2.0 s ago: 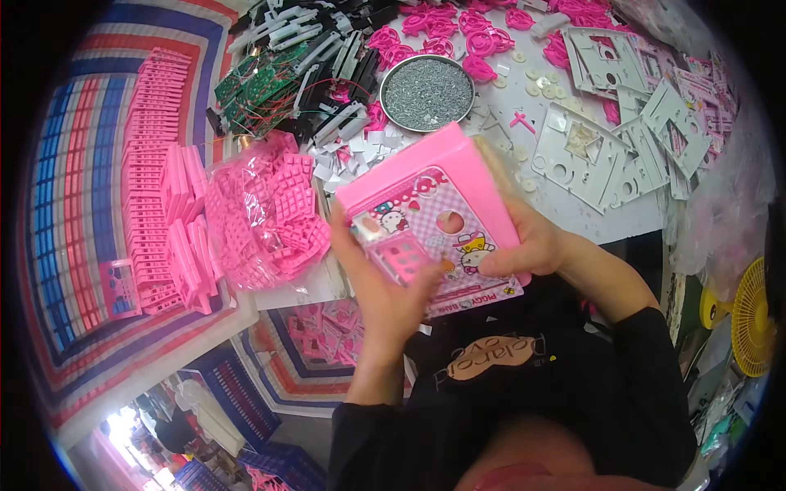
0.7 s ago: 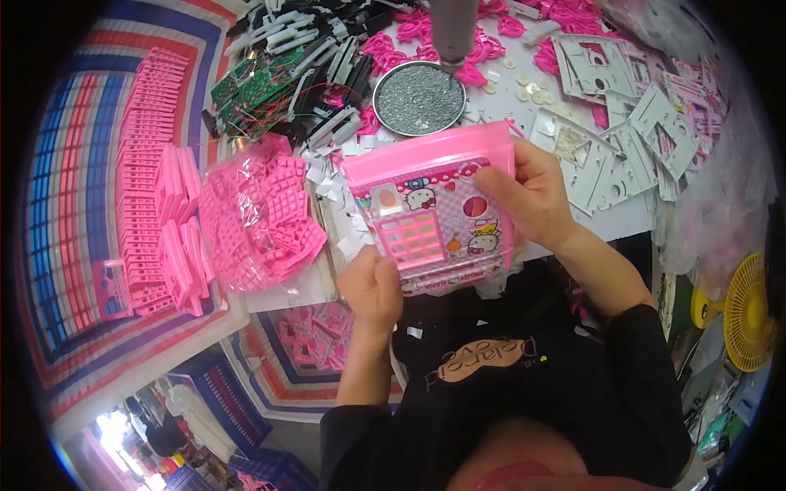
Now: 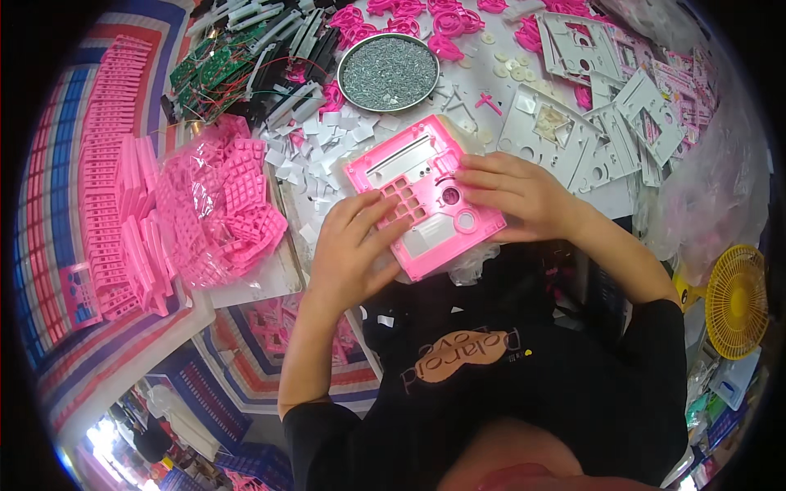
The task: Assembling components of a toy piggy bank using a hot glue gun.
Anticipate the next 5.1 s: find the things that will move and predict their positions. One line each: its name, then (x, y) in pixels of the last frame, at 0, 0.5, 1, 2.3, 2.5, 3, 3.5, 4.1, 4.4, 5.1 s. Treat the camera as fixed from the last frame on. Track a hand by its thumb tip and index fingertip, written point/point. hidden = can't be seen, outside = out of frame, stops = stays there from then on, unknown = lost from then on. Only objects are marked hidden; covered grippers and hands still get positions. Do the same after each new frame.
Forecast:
grey electric screwdriver: outside outside outside outside outside hidden hidden hidden outside (572, 30)
left hand: (393, 261)/(405, 223) (439, 277)/(436, 223) (441, 270)/(437, 223) (432, 230)/(434, 201) unknown
right hand: (492, 234)/(473, 199) (488, 247)/(465, 207) (484, 131)/(471, 117) (450, 188)/(445, 175) (453, 189)/(448, 172) (454, 190)/(450, 175) (457, 197)/(457, 184) (468, 160)/(475, 132) outside (495, 89)/(469, 26)

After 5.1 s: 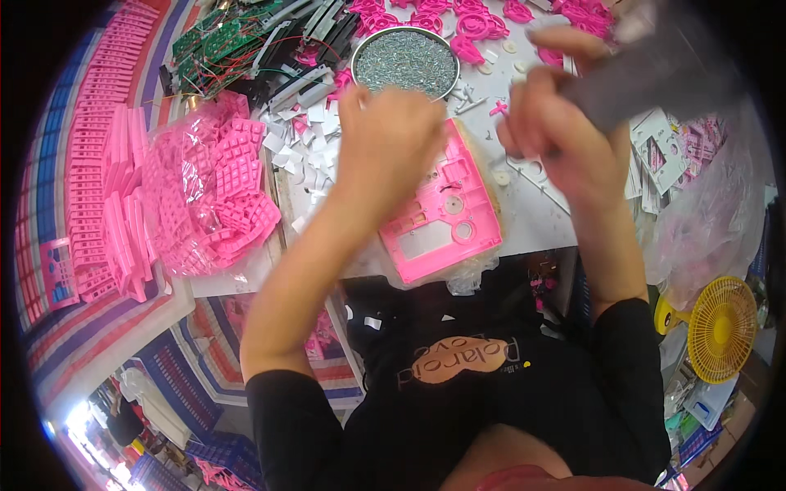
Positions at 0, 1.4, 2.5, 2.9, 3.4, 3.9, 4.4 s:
grey electric screwdriver: (645, 74) (613, 90) outside stops
pink keypad button sheet: hidden hidden (325, 193) (458, 307) (399, 206) hidden hidden
left hand: (447, 131)/(433, 125) (375, 196)/(361, 177) (295, 215)/(276, 209) (367, 261)/(353, 247) (315, 246)/(305, 235) (178, 73)/(170, 83) (236, 11)/(223, 15)
right hand: (540, 106)/(521, 35) (523, 138)/(502, 87) (478, 215)/(491, 131) (447, 287)/(434, 276) (414, 213)/(398, 178) (425, 286)/(387, 211) (429, 281)/(392, 212)

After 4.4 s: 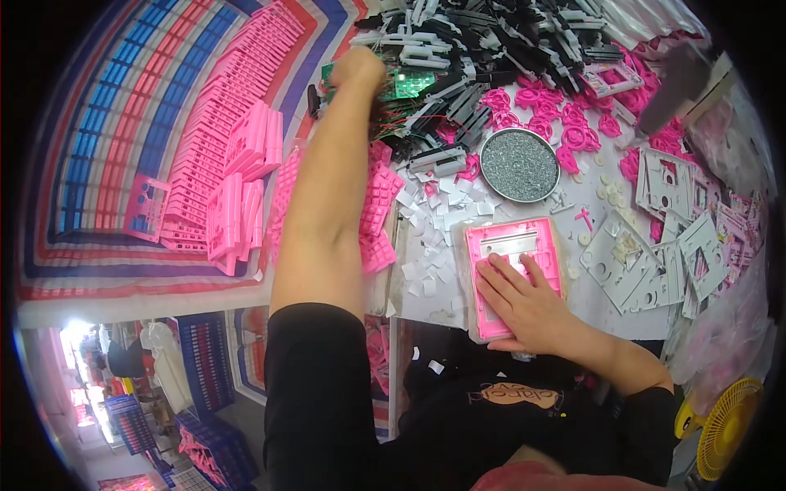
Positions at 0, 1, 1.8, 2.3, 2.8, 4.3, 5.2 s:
brown-backed circuit board with wires: (403, 83) (453, 247) (445, 263) (447, 277) (438, 271) (506, 355) (493, 279)
left hand: (378, 66)/(365, 64) (445, 274)/(426, 231) (439, 275)/(449, 263) (440, 288)/(447, 263) (434, 279)/(443, 257) (492, 374)/(509, 354) (460, 315)/(464, 297)
right hand: (493, 346)/(481, 282) (481, 238)/(470, 233) (497, 270)/(489, 275) (511, 221)/(500, 245) (519, 236)/(519, 243) (520, 373)/(503, 340) (497, 274)/(487, 249)

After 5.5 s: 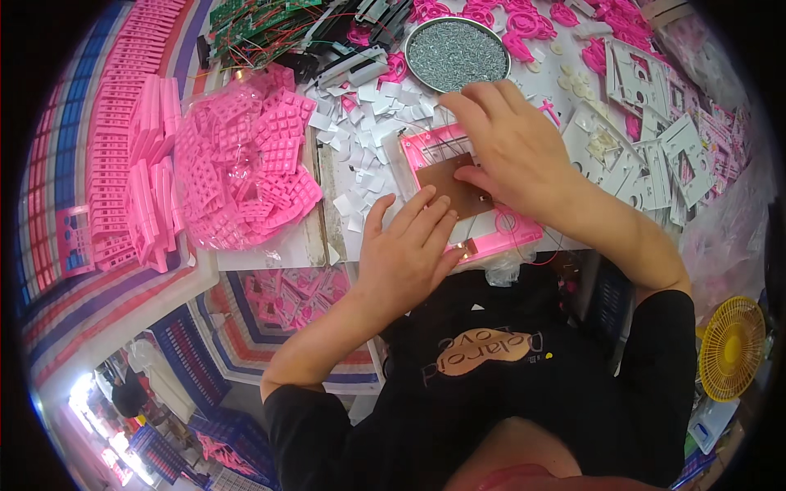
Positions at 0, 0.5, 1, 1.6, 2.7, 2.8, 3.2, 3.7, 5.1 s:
grey electric screwdriver: hidden hidden hidden hidden hidden hidden (588, 37) (602, 149) (668, 78)
left hand: (453, 252)/(451, 216) (450, 253)/(452, 216) (446, 242)/(451, 214) (469, 41)/(460, 35) (448, 208)/(448, 201) (450, 211)/(449, 208) (456, 212)/(458, 205) (467, 215)/(457, 200) (460, 53)/(457, 49)
right hand: (459, 168)/(453, 130) (473, 238)/(454, 190) (479, 242)/(460, 198) (476, 244)/(461, 210) (517, 208)/(498, 183) (581, 126)/(569, 89) (508, 122)/(468, 64) (473, 199)/(470, 160) (576, 87)/(575, 51)

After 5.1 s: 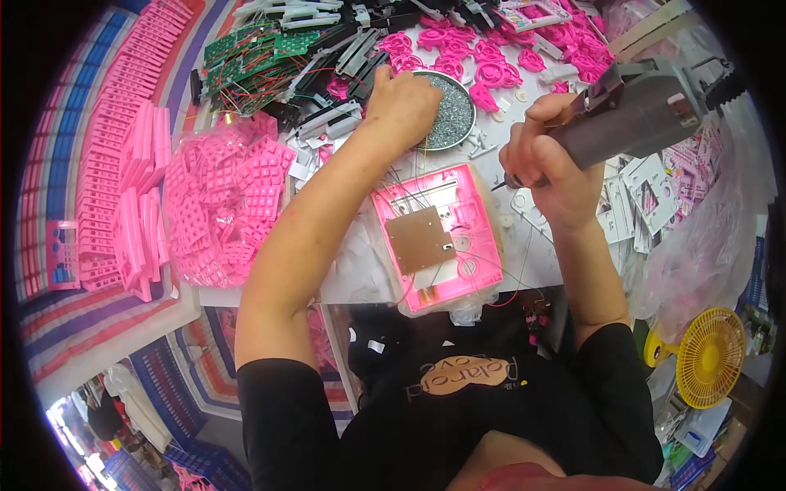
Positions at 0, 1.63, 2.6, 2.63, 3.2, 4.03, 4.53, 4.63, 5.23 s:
grey electric screwdriver: (620, 120) (623, 222) (606, 227) (602, 224) (539, 261) (625, 222) (569, 193) (536, 179) (465, 186)
left hand: (431, 104)/(429, 99) (432, 270)/(425, 268) (438, 272)/(425, 274) (438, 272)/(422, 274) (399, 264)/(383, 265) (454, 245)/(454, 227) (441, 92)/(420, 100) (424, 103)/(408, 121) (376, 258)/(372, 255)
right hand: (528, 142)/(528, 107) (455, 294)/(464, 219) (459, 288)/(468, 233) (458, 286)/(467, 231) (413, 276)/(419, 259) (505, 259)/(517, 215) (439, 239)/(448, 202) (410, 234)/(417, 198) (373, 233)/(375, 212)

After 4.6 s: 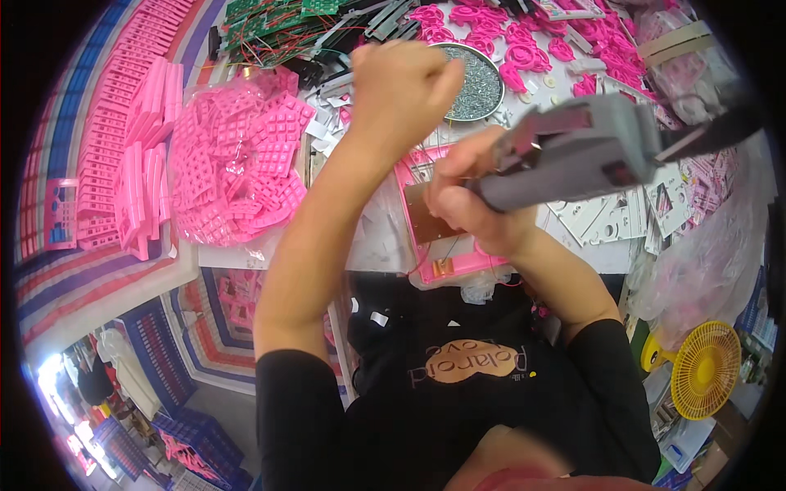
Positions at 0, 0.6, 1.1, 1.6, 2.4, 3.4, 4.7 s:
grey electric screwdriver: (571, 156) (490, 156) (604, 196) (633, 95) stops
left hand: (457, 71)/(438, 89) (390, 225)/(387, 222) (436, 232)/(430, 228) (377, 258)/(371, 248) (438, 241)/(436, 232) stops
right hand: (435, 198)/(448, 160) (393, 196)/(398, 173) (466, 236)/(473, 178) (529, 210)/(580, 128) (456, 226)/(464, 220) (462, 243)/(466, 237) (457, 242)/(453, 228)

